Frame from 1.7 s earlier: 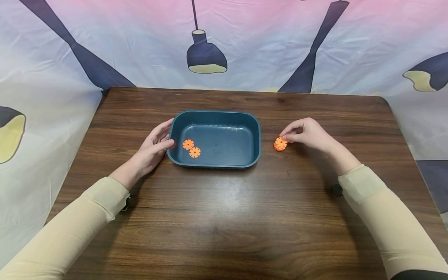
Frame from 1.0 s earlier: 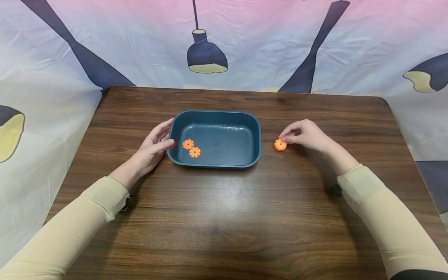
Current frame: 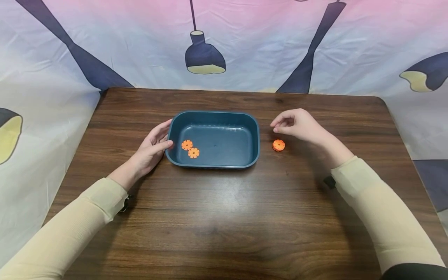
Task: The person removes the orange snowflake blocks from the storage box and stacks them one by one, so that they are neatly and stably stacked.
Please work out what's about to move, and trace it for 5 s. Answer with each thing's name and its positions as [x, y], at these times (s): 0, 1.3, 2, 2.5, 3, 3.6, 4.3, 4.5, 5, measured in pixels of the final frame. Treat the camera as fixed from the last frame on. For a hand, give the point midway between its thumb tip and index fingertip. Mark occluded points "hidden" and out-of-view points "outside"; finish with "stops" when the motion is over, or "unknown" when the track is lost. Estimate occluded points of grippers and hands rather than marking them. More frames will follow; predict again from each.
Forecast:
orange snowflake block: [193, 153] [193, 153] [193, 153] [193, 153] [193, 153] [193, 153] [195, 153] [198, 152] [203, 150]
right hand: [269, 128] [219, 132] [198, 143] [190, 148] [187, 152] [186, 153] [188, 153] [190, 152] [196, 147]

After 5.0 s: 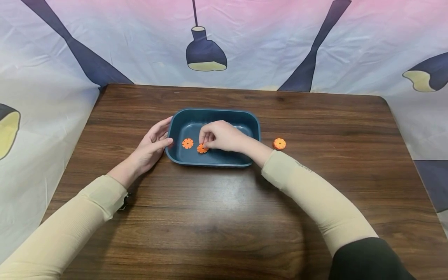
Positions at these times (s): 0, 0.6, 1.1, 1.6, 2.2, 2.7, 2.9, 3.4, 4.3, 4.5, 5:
orange snowflake block: [203, 149] [226, 135] [250, 129] [271, 134] [279, 141] stops
right hand: [197, 145] [221, 131] [246, 124] [268, 128] [275, 135] [276, 137] [276, 137] [275, 138] [264, 126] [254, 124] [228, 126]

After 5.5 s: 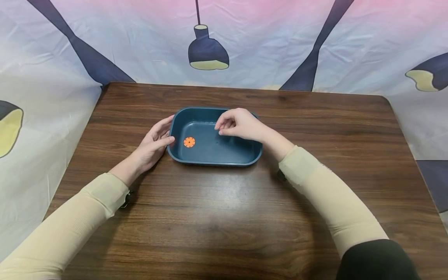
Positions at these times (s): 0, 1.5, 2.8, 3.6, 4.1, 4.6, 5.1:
orange snowflake block: [189, 142] [189, 142] [191, 144] [194, 141] [205, 131] [235, 124] [260, 126]
right hand: [213, 131] [182, 141] [182, 144] [186, 139] [199, 128] [229, 119] [256, 121]

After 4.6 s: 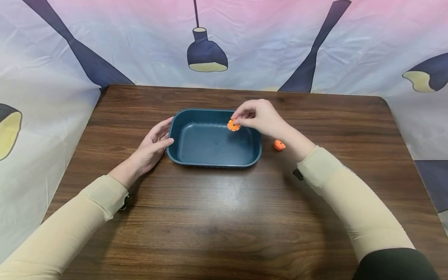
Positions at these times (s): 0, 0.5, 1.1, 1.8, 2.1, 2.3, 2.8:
orange snowflake block: [234, 125] [259, 127] [279, 136] [282, 142] stops
right hand: [228, 121] [255, 122] [274, 130] [276, 137] stops

